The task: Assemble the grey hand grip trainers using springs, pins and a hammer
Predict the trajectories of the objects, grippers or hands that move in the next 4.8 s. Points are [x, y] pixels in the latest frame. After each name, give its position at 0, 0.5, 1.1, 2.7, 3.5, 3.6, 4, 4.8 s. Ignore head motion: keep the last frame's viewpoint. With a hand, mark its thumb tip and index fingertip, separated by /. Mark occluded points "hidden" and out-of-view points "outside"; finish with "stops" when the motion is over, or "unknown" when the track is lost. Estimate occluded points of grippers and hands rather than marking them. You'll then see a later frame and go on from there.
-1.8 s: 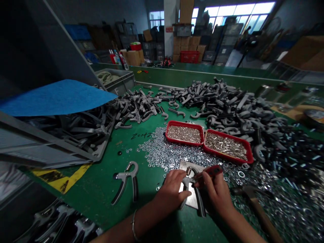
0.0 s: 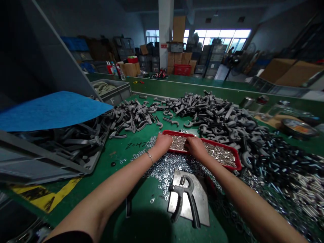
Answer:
wooden-handled claw hammer: [250, 219] [250, 219] [250, 219] [223, 202] [220, 202] [219, 203] [217, 208] [217, 206]
left hand: [168, 141]/[168, 142] [169, 148]/[171, 148] [186, 192]/[184, 191] [171, 137]/[172, 137] [182, 176]/[182, 177] [182, 176]/[181, 175] [183, 174]/[184, 173] [188, 190]/[184, 187]
right hand: [183, 143]/[186, 142] [196, 159]/[195, 163] [187, 192]/[186, 193] [221, 225]/[214, 214] [221, 215]/[217, 211] unknown

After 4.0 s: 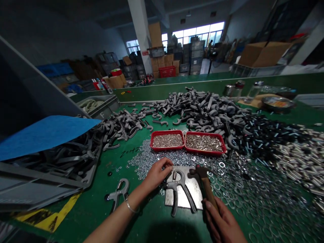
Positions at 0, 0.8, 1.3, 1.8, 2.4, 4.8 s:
grey and black hand grip trainer: [179, 186] [182, 185] [187, 189] [187, 189] [187, 189] [123, 189]
wooden-handled claw hammer: [208, 191] [209, 190] [210, 192] [209, 191] [209, 191] [213, 200]
left hand: [172, 168]/[173, 166] [180, 182]/[176, 180] [172, 177]/[175, 177] [181, 173]/[182, 174] [184, 170]/[187, 167] unknown
right hand: [205, 201]/[204, 200] [204, 200]/[204, 200] [205, 200]/[205, 199] [205, 199]/[205, 201] [207, 200]/[203, 197] [256, 236]/[269, 212]

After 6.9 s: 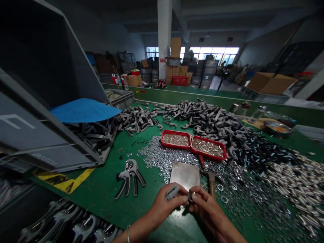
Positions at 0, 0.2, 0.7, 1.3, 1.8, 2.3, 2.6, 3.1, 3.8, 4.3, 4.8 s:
grey grip handle with slotted head: [172, 193] [173, 193] [176, 199] [180, 194] [188, 201] [179, 192] [178, 195] [173, 197] [174, 198] [173, 200] [181, 189]
steel coil spring: [192, 195] [193, 194] [195, 194] [201, 193] [200, 191] [207, 200] [202, 200] [193, 200] [190, 202] [199, 198] [196, 191]
black-knobbed adjusting screw: [190, 199] [190, 200] [188, 201] [195, 199] [195, 197] [200, 204] [194, 204] [186, 205] [186, 206] [193, 200] [190, 198]
left hand: [187, 198]/[187, 195] [188, 196]/[187, 193] [181, 205]/[186, 193] [175, 192]/[182, 189] [185, 193]/[189, 194] [193, 195]/[189, 193] [193, 195]/[189, 196] [188, 193]/[185, 194] [187, 194]/[185, 198] [182, 209]/[180, 194] [186, 193]/[184, 182]
right hand: [194, 195]/[191, 193] [195, 196]/[191, 192] [197, 196]/[195, 193] [201, 192]/[200, 191] [201, 190]/[198, 190] [208, 199]/[203, 199] [201, 199]/[197, 200] [193, 200]/[190, 202] [193, 202]/[191, 200] [198, 199]/[198, 196] [196, 193]/[197, 190]

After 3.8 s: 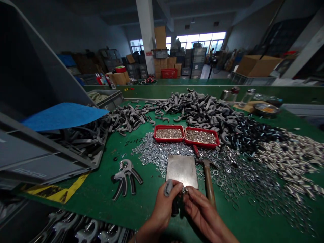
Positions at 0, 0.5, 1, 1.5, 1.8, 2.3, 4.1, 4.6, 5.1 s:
grey grip handle with slotted head: [169, 190] [169, 192] [177, 180] [181, 195] [185, 176] [190, 177] hidden hidden [182, 178]
steel coil spring: [185, 191] [194, 186] [191, 180] [184, 178] [186, 164] [185, 165] hidden hidden [177, 166]
black-knobbed adjusting screw: [181, 195] [188, 189] [185, 188] [200, 190] [198, 185] [196, 177] hidden hidden [189, 182]
left hand: [181, 184]/[180, 188] [178, 199]/[175, 185] [181, 183]/[179, 173] [184, 181]/[184, 189] [190, 168]/[189, 174] [193, 168]/[189, 165] unknown
right hand: [188, 191]/[186, 189] [192, 187]/[192, 185] [190, 182]/[192, 179] [205, 192]/[203, 190] [238, 207]/[236, 210] [197, 172]/[192, 172] unknown

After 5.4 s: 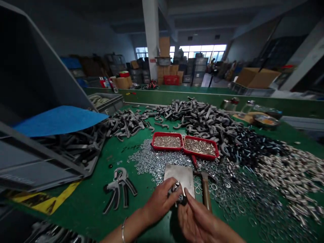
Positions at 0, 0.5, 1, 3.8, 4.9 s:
wooden-handled claw hammer: [206, 193] [206, 193] [206, 193] [206, 193] [199, 175]
grey grip handle with slotted head: [178, 195] [178, 193] [179, 191] [175, 178] [175, 176]
steel coil spring: [176, 186] [174, 181] [175, 180] [182, 175] [181, 172]
black-knobbed adjusting screw: [184, 200] [184, 196] [184, 192] [178, 186] [177, 183]
left hand: [182, 188]/[180, 191] [180, 184]/[179, 189] [180, 179]/[181, 182] [174, 169]/[174, 170] [179, 185]/[171, 160]
right hand: [187, 190]/[180, 225] [180, 198]/[181, 203] [188, 189]/[185, 204] [209, 205]/[210, 193] [197, 181]/[191, 176]

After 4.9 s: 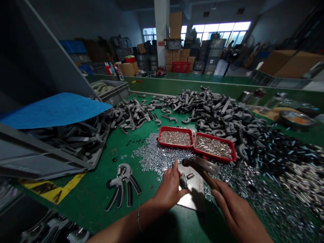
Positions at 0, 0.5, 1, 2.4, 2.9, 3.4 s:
wooden-handled claw hammer: [210, 180] [220, 181] [213, 194] hidden [210, 189] [210, 189]
grey grip handle with slotted head: [183, 180] [183, 181] [184, 183] hidden [200, 195] [204, 235]
grey hooked grip handle: hidden hidden hidden [159, 121] [157, 110] [188, 218]
steel coil spring: [190, 176] [190, 176] [190, 179] hidden hidden [206, 208]
black-knobbed adjusting screw: [185, 188] [186, 188] [187, 190] hidden [196, 188] [198, 223]
left hand: [187, 190]/[179, 161] [188, 192]/[183, 165] [190, 196]/[184, 169] [158, 120]/[164, 119] [161, 117]/[159, 115] [195, 200]/[193, 210]
right hand: [212, 194]/[204, 184] [220, 193]/[214, 190] [216, 203]/[211, 200] unknown

